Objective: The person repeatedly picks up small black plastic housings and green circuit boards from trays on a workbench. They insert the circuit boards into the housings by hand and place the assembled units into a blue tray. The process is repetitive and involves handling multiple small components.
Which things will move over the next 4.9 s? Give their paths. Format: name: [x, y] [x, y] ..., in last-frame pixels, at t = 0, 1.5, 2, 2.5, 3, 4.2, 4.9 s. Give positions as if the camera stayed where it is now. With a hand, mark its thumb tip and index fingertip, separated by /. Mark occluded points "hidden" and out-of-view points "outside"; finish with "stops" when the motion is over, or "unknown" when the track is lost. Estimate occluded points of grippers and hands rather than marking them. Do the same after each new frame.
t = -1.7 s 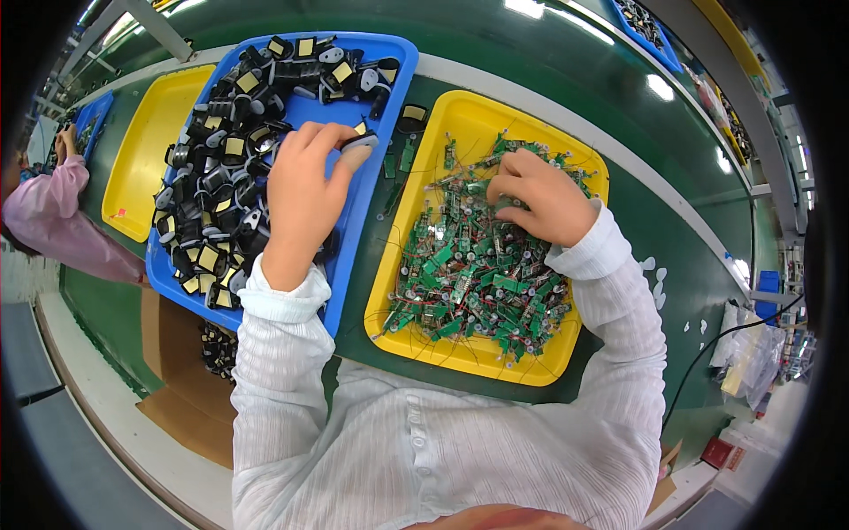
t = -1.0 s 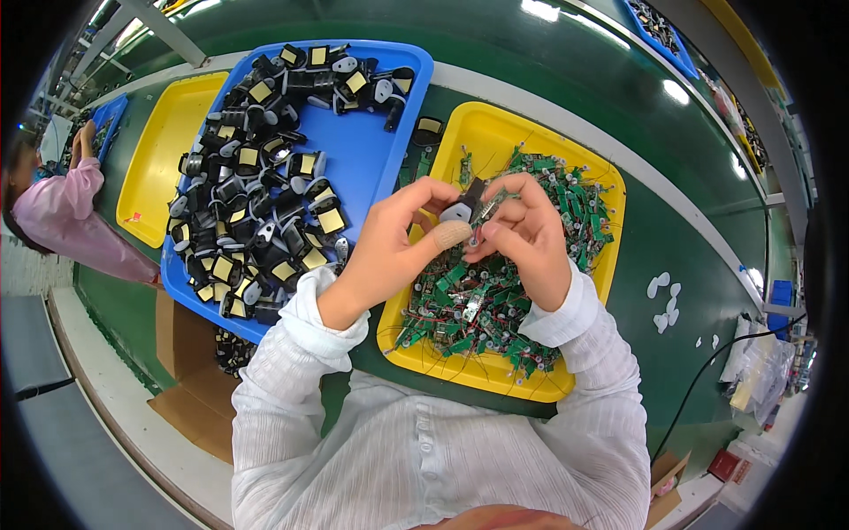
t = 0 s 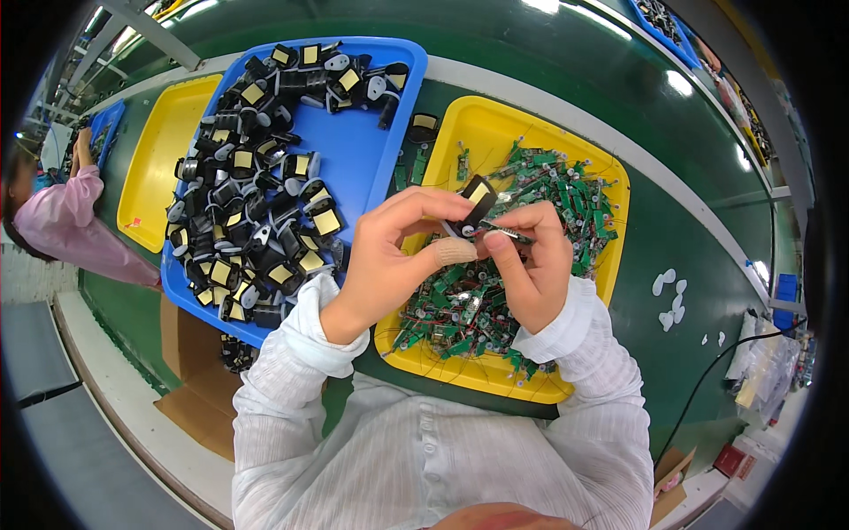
black plastic housing with grey end: [474, 204] [497, 218] [488, 227] [473, 217] [460, 239] [466, 232] [563, 71]
green circuit board with wires: [505, 232] [495, 243] [475, 254] [470, 239] [472, 242] [470, 229] hidden
left hand: [465, 251]/[462, 216] [457, 249]/[466, 219] [455, 256]/[460, 232] [452, 245]/[453, 206] [444, 218]/[455, 207] [460, 249]/[469, 184] [417, 150]/[417, 134]
right hand: [485, 237]/[498, 226] [475, 253]/[481, 244] [463, 267]/[470, 255] [468, 258]/[469, 239] [478, 245]/[478, 232] [474, 256]/[474, 245] [572, 81]/[574, 80]

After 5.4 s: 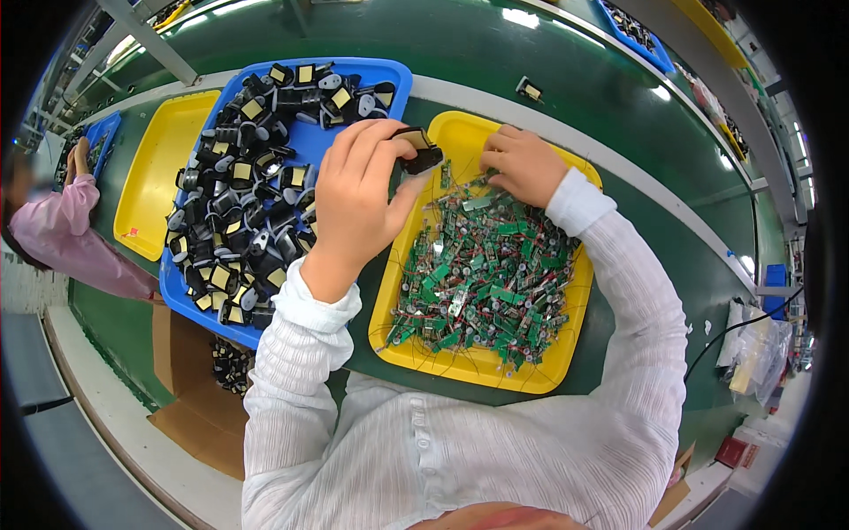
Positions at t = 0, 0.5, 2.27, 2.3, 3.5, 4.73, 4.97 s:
black plastic housing with grey end: [417, 148] [445, 175] [461, 191] [461, 191] [463, 210] [447, 229] [451, 230]
green circuit board with wires: hidden [504, 172] [476, 235] stops
left hand: [416, 174]/[406, 155] [427, 192]/[435, 174] [457, 236]/[452, 203] [456, 236]/[452, 203] [451, 230]/[460, 209] [437, 220]/[447, 200] [442, 223]/[452, 201]
right hand: [495, 181]/[491, 169] [522, 173]/[513, 161] [476, 246]/[481, 236] [474, 247]/[479, 238] [467, 248]/[466, 237] [481, 247]/[482, 236] [481, 237]/[480, 235]

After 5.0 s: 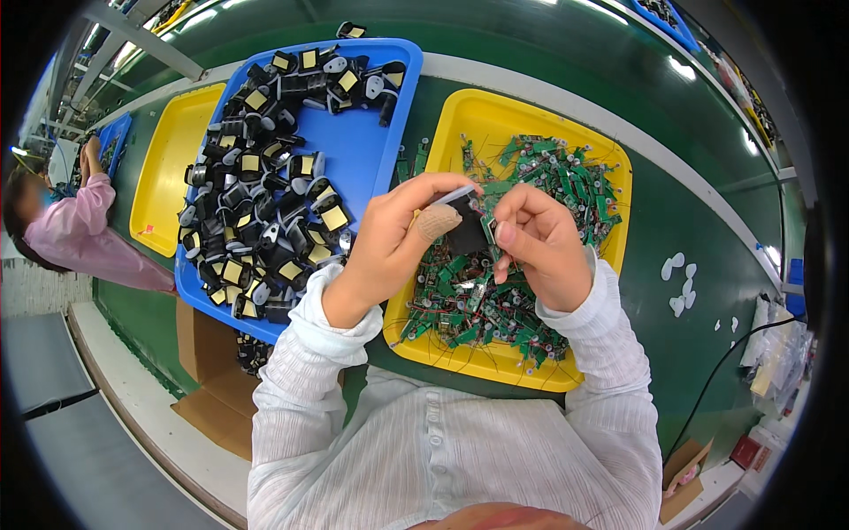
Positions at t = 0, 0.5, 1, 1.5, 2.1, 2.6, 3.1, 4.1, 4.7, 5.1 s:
black plastic housing with grey end: [463, 221] [465, 223] [472, 198] [473, 212] [464, 200] [526, 57] [407, 34] stops
black plastic housing with grey end: [373, 86] [373, 86] [373, 86] [373, 86] [373, 86] [373, 86] [355, 113] [432, 157] [474, 191] [479, 189]
green circuit board with wires: [490, 232] [486, 233] [487, 219] [489, 222] [491, 209] hidden hidden hidden hidden hidden
green circuit board with wires: hidden hidden hidden hidden hidden hidden hidden [506, 196] [506, 210] [511, 225]
left hand: [454, 212]/[466, 187] [457, 220]/[469, 190] [475, 223]/[485, 166] [466, 222]/[476, 160] [444, 198]/[454, 159] [372, 134]/[374, 108] [374, 130]/[352, 121] [428, 181]/[413, 165] [463, 220]/[464, 190] [474, 232]/[470, 197]
right hand: [497, 228]/[497, 225] [493, 232]/[495, 227] [482, 235]/[490, 231] [495, 227]/[489, 227] [494, 219]/[491, 208] [542, 75]/[543, 65] [535, 138]/[536, 123] [511, 187]/[500, 181] [496, 221]/[501, 198] [495, 234]/[520, 216]

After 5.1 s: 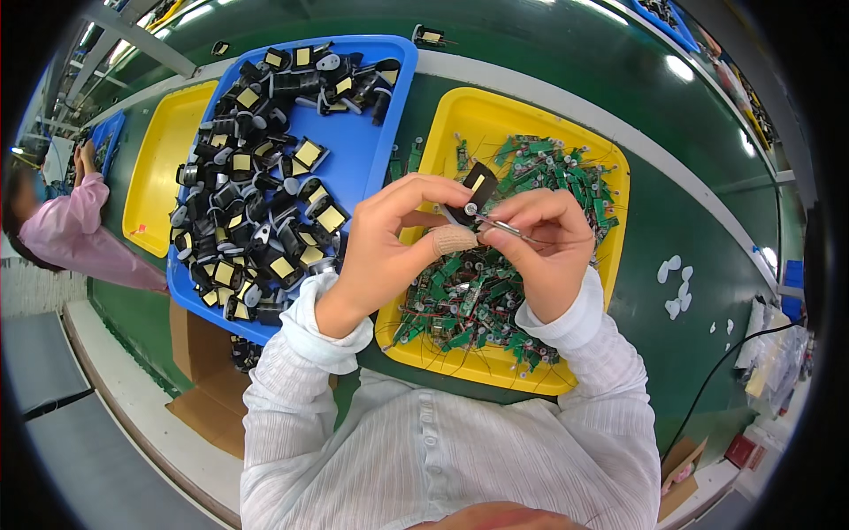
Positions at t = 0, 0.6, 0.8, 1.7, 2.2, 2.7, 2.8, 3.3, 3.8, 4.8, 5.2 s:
black plastic housing with grey end: [474, 192] [466, 186] [465, 184] [475, 199] [469, 198] [458, 184] [457, 189] [451, 217] [455, 223] stops
green circuit board with wires: [505, 229] [500, 233] [499, 231] [492, 230] [489, 236] [474, 225] stops
left hand: [468, 236]/[464, 200] [460, 233]/[457, 195] [460, 231]/[456, 195] [462, 233]/[463, 206] [457, 232]/[456, 206] [452, 226]/[445, 198] [456, 228]/[449, 198] [445, 220]/[456, 179] [448, 223]/[464, 187] [446, 236]/[469, 190] [443, 228]/[465, 188]
right hand: [489, 239]/[514, 220] [483, 239]/[503, 227] [484, 238]/[503, 226] [486, 235]/[502, 224] [481, 244]/[494, 227] [483, 235]/[470, 223] [486, 233]/[472, 217] [491, 237]/[493, 219] [489, 232]/[490, 224] [478, 242]/[475, 243] [484, 240]/[478, 236]

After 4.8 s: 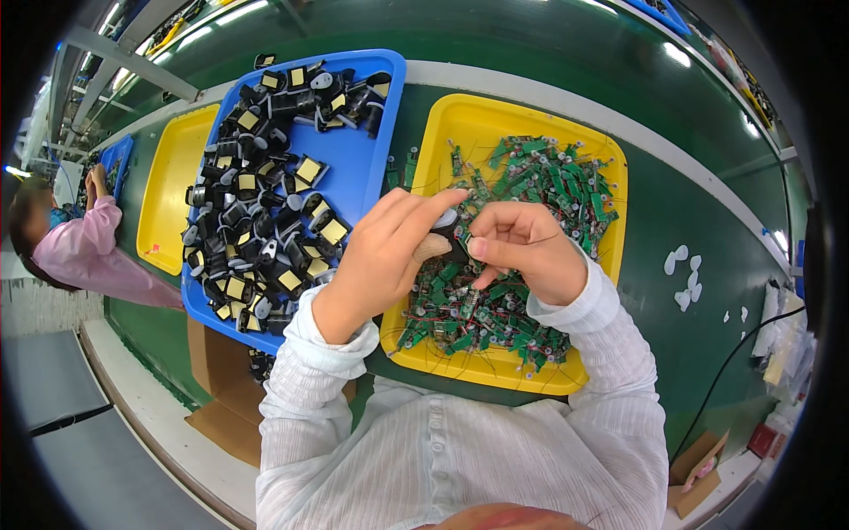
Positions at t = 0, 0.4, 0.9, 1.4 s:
right hand: [470, 245]/[469, 246] [475, 242]/[470, 239] [476, 243]/[468, 242] [484, 229]/[469, 219]

